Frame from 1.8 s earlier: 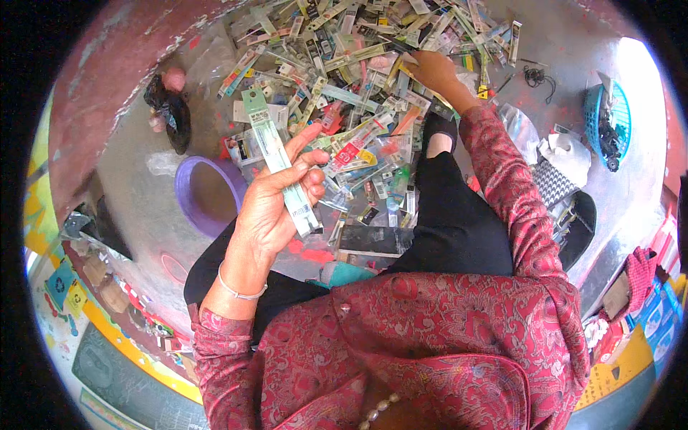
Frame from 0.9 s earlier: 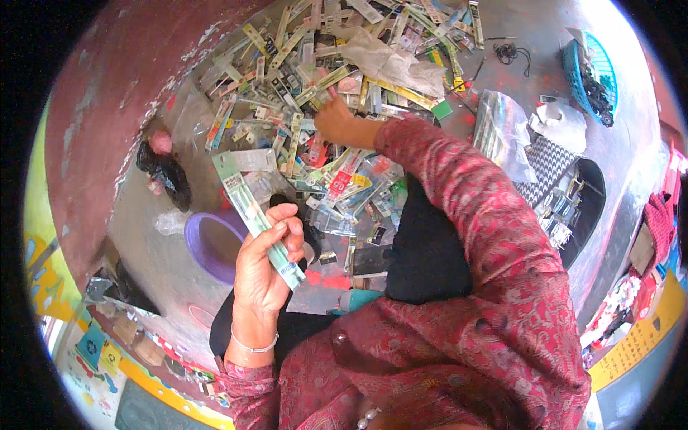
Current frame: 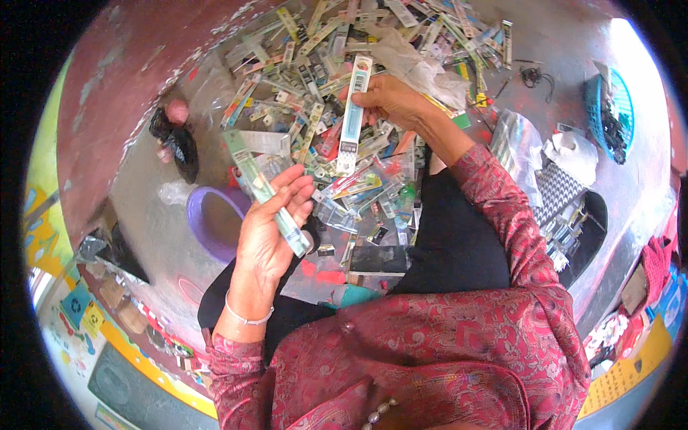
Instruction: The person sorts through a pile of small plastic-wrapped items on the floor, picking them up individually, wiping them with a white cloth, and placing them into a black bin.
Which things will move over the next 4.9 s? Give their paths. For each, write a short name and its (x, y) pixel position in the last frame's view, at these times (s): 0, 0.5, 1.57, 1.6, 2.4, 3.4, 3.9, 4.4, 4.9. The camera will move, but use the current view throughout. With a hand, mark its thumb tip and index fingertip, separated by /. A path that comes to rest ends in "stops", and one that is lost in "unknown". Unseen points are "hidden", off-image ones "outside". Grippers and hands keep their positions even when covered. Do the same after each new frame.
bundle of packaged pens: (267, 193) (290, 200) (263, 199) (264, 199) (262, 203) (261, 201) (269, 199) stops
white and blue pen packet: (354, 114) (305, 185) (267, 204) (267, 204) (265, 209) (264, 206) stops
left hand: (287, 186)/(297, 169) (299, 185)/(318, 185) (261, 175)/(284, 179) (263, 175)/(285, 179) (265, 180)/(285, 183) (263, 180)/(284, 184) (272, 182)/(292, 185) (267, 181)/(286, 179) (275, 183)/(290, 183)
right hand: (353, 95)/(342, 98) (307, 160)/(319, 164) (371, 118)/(363, 114) (371, 126)/(363, 121) (358, 195)/(352, 190) (375, 102)/(378, 89) (374, 138)/(369, 132) (363, 103)/(364, 113) (371, 172)/(371, 166)

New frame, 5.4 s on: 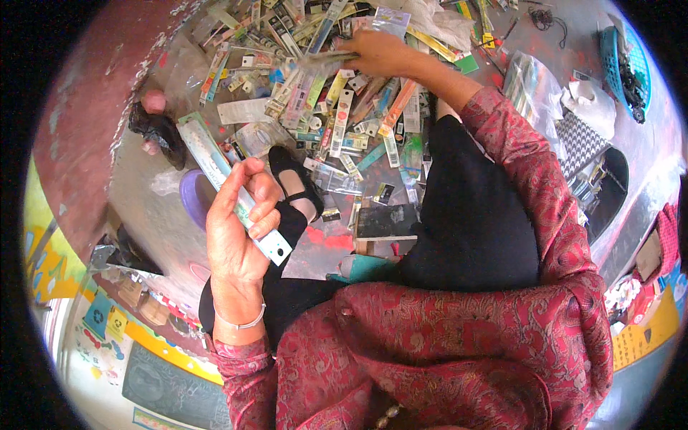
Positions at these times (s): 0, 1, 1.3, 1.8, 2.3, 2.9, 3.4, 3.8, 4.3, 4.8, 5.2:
bundle of packaged pens: (233, 188) (242, 177) (244, 179) (245, 179) (247, 177) (245, 178) (248, 176) (251, 171) (266, 154) (294, 144) (285, 139)
white and blue pen packet: (237, 192) (245, 182) (248, 184) (248, 184) (250, 181) (248, 183) (251, 179) (253, 175) (266, 154) hidden hidden
orange pen packet: (398, 105) (398, 105) hidden hidden hidden (363, 30) (414, 24) (394, 42) (296, 97) (298, 132) (274, 130)
left hand: (235, 167)/(256, 163) (251, 157)/(268, 155) (251, 159)/(270, 156) (251, 159)/(270, 156) (256, 159)/(274, 158) (255, 158)/(272, 156) (258, 157)/(274, 157) (267, 155)/(279, 146) (287, 137)/(275, 117) (298, 132)/(299, 116) (320, 145)/(309, 126)
right hand: (346, 68)/(339, 56) (364, 130)/(366, 120) (367, 83)/(370, 77) (367, 99)/(358, 92) (392, 107)/(391, 103) (363, 17)/(360, 12) (407, 10)/(407, 15) (384, 34)/(381, 40) (295, 98)/(286, 115) (285, 118)/(282, 137) (309, 127)/(308, 128)

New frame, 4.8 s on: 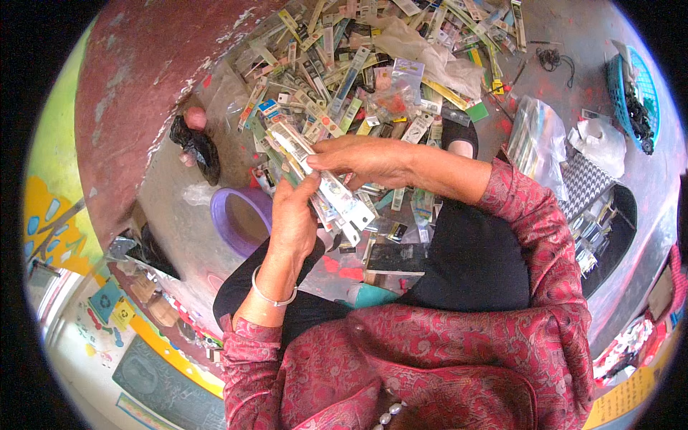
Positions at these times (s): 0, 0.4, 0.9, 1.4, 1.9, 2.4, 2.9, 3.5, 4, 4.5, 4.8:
bundle of packaged pens: (314, 181) (306, 175) (298, 178) (291, 179) (272, 200) (209, 227) (240, 342) (259, 325) (221, 303) (204, 283) (172, 234)
white cloth: (432, 58) (432, 58) (432, 58) (424, 48) (416, 72) (111, 411) (163, 423) (179, 391) (165, 428) (283, 284) (230, 389)
orange pen packet: (316, 172) (297, 168) (286, 169) (279, 170) (250, 188) (188, 229) hidden hidden (189, 291) (179, 281) (166, 268)
left hand: (318, 171)/(320, 157) (333, 183)/(327, 167) (306, 184)/(307, 162) (303, 169)/(301, 165) (275, 181)/(283, 170) (201, 230)/(216, 194) (257, 363)/(277, 344) (277, 344)/(286, 326) (237, 335)/(271, 304) (219, 318)/(235, 267) (159, 232)/(178, 215)
right hand: (307, 160)/(305, 173) (326, 168)/(326, 168) (353, 124)/(363, 117) (431, 58)/(434, 52) (421, 32)/(431, 41) unknown

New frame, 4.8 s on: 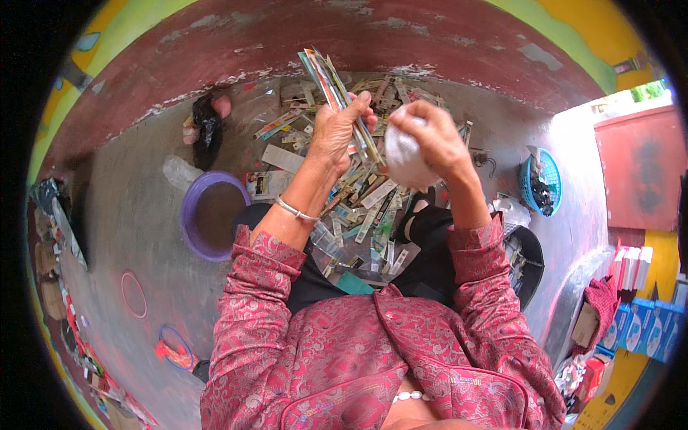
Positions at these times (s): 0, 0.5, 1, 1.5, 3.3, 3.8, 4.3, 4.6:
bundle of packaged pens: (341, 105) (341, 96) (346, 94) (406, 131) (388, 122) (393, 144) (384, 135) (402, 134)
white cloth: (406, 153) (401, 179) (420, 148) (439, 75) hidden (399, 87) (395, 113) (435, 102)
orange pen packet: (356, 106) (328, 97) (332, 89) (400, 117) hidden hidden (383, 127) (383, 127)
left hand: (366, 94)/(362, 100) (347, 82)/(361, 85) (371, 105)/(372, 94) (414, 158)/(416, 144) (402, 148)/(403, 145) (410, 158)/(410, 154) (403, 151)/(402, 139) (403, 164)/(402, 150)
right hand: (393, 121)/(400, 122) (381, 137)/(382, 142) (416, 106)/(412, 112) (441, 86)/(444, 71) (409, 111)/(405, 100) (404, 100)/(401, 88) (404, 114)/(404, 105) (433, 96)/(434, 91)

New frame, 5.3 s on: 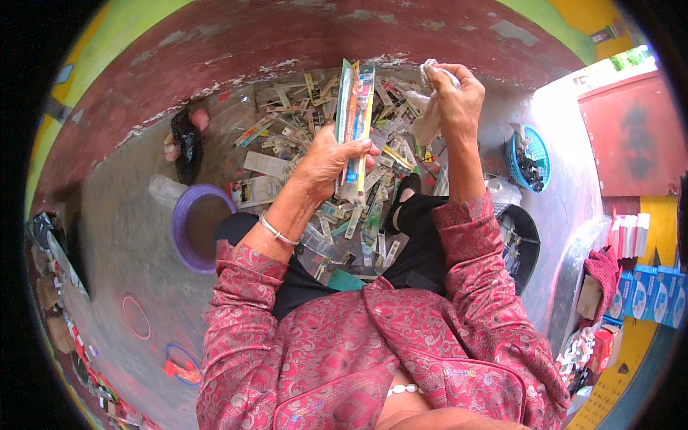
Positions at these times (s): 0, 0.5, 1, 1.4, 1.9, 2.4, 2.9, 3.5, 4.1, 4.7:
bundle of packaged pens: (354, 127) (362, 119) (361, 131) (365, 144) (369, 135) (352, 128) (356, 112) (378, 116) (375, 122) (367, 126)
white cloth: (427, 105) (414, 114) (397, 132) (399, 88) (441, 100) (425, 102) (403, 120) (406, 138) (404, 150) (406, 136)
white and blue pen packet: hidden hidden (361, 134) (364, 135) (368, 137) (350, 133) (344, 109) (374, 107) (373, 113) (368, 116)
orange pen packet: (350, 120) hidden hidden hidden hidden hidden hidden (368, 102) (364, 111) hidden
left hand: (370, 140)/(368, 133) (371, 147)/(365, 137) (375, 142)/(376, 141) (382, 152)/(380, 157) (377, 153)/(383, 149) (371, 141)/(373, 137) (365, 136)/(375, 128) (379, 157)/(393, 147) (380, 154)/(387, 155) (374, 143)/(386, 128)
right hand: (420, 76)/(420, 71) (412, 74)/(408, 82) (384, 97)/(383, 84) (361, 103)/(363, 96) (441, 69)/(439, 68) (432, 68)/(434, 68) (413, 71)/(402, 82) (393, 87)/(386, 85) (386, 104)/(376, 99) (384, 85)/(374, 85)

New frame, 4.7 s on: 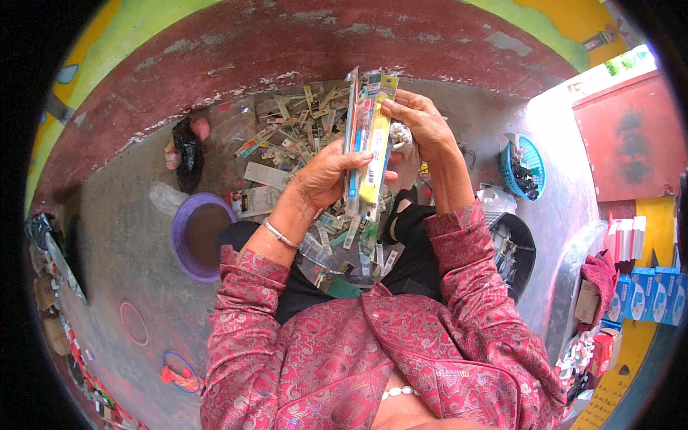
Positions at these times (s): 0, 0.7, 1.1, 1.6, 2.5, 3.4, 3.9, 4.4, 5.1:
bundle of packaged pens: (367, 140) (374, 148) (363, 142) (365, 136) (352, 131) (356, 148) (321, 116) (336, 109) (331, 127)
white cloth: (403, 148) (406, 100) (401, 131) (395, 172) (386, 121) (375, 102) (380, 178) (376, 182) (389, 196)
white and blue pen packet: (368, 130) (363, 133) (358, 128) hidden hidden hidden hidden (336, 102) (331, 130)
orange pen packet: hidden hidden hidden hidden (337, 121) (342, 130) (303, 107) (323, 106) hidden
left hand: (373, 155)/(384, 141) (383, 172)/(386, 150) (377, 166)/(377, 150) (368, 149)/(378, 140) (369, 152)/(371, 135) (369, 170)/(371, 154) (343, 128)/(345, 109) (344, 118)/(360, 115) (325, 109)/(348, 100)
right hand: (383, 100)/(373, 100) (420, 75)/(428, 65) (378, 99)/(382, 95) (372, 114)/(366, 114) (389, 87)/(395, 92) (382, 87)/(388, 75) (349, 133)/(357, 139) (359, 151)/(361, 130) (358, 174)/(346, 159)

